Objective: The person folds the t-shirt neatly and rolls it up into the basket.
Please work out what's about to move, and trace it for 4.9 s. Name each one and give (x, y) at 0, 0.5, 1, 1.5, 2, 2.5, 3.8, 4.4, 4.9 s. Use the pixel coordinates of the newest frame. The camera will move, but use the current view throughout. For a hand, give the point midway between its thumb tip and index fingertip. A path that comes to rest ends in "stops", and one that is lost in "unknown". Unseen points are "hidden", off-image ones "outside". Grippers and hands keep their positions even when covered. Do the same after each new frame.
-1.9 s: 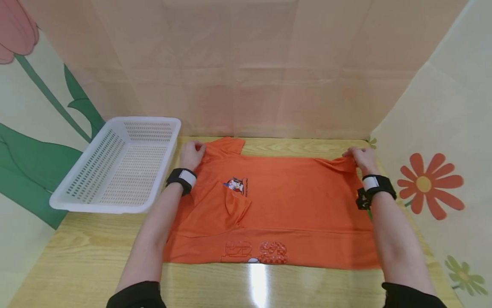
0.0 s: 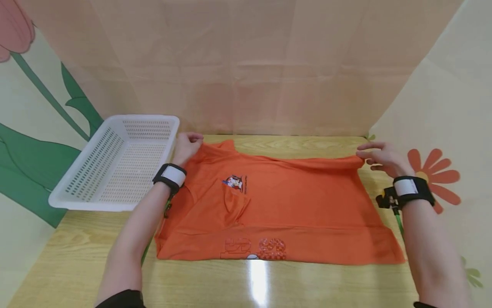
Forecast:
left hand: (214, 139) (208, 147) (208, 170) (221, 157) (227, 185) (214, 187) (200, 165) stops
right hand: (368, 151) (377, 162) (377, 180) (343, 187) (343, 187) (343, 187) (374, 182) (372, 171) (366, 169)

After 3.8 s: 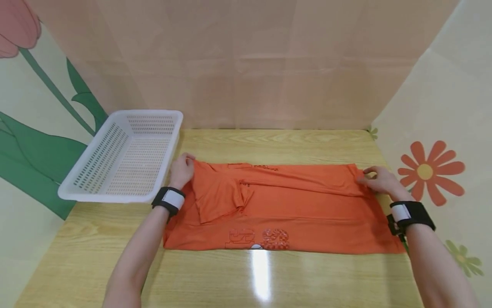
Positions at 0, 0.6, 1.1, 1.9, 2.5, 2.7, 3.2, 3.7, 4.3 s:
left hand: (203, 159) (205, 159) (205, 159) (204, 159) (201, 158) (206, 158) (251, 193) (258, 194) (259, 193)
right hand: (375, 175) (373, 165) (368, 163) (370, 162) (373, 159) (374, 158) (367, 182) (372, 184) (374, 189)

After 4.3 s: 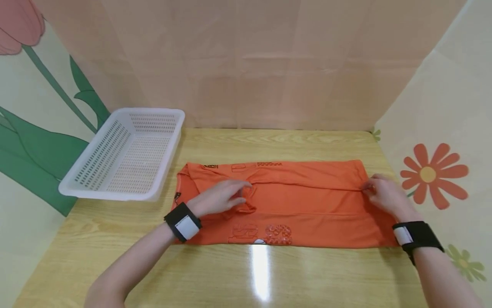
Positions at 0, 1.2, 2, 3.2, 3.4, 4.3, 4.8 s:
left hand: (260, 193) (234, 218) (236, 192) (206, 159) (204, 159) (200, 158) (205, 159)
right hand: (376, 191) (268, 211) (287, 188) (316, 172) (337, 166) (353, 173) (355, 172)

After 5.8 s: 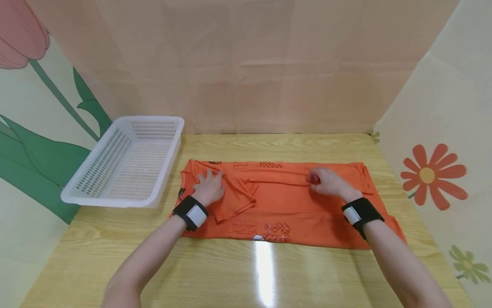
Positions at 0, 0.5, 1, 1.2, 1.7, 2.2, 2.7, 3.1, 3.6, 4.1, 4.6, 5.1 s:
left hand: (236, 179) (239, 172) (240, 174) (239, 176) (237, 174) (239, 173) (247, 167) (250, 163) (253, 164) (254, 164) (263, 164) (276, 159)
right hand: (321, 184) (325, 187) (323, 190) (324, 190) (328, 191) (331, 193) (332, 206) (339, 209) (340, 211) (339, 217) (332, 232) (313, 248)

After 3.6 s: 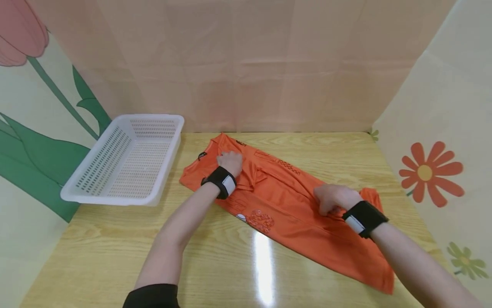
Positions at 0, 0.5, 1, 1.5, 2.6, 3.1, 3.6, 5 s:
orange t-shirt: (283, 204) (282, 205) (282, 207) (277, 205) (268, 210) stops
left hand: (252, 162) (253, 163) (262, 163) (276, 158) (276, 169) (261, 232) (248, 232) (239, 265)
right hand: (339, 208) (338, 214) (331, 229) (312, 245) (305, 235) (327, 248) (335, 276) (318, 268)

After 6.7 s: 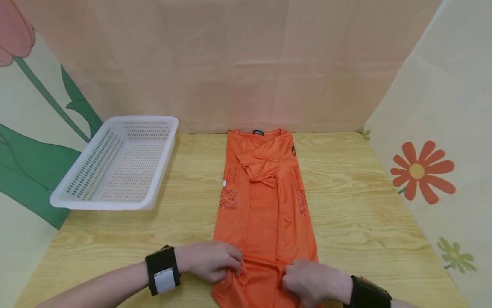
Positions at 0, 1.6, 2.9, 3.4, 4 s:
left hand: (246, 276) (252, 298) (255, 288) (242, 292) (253, 289)
right hand: (308, 306) (320, 303) unknown

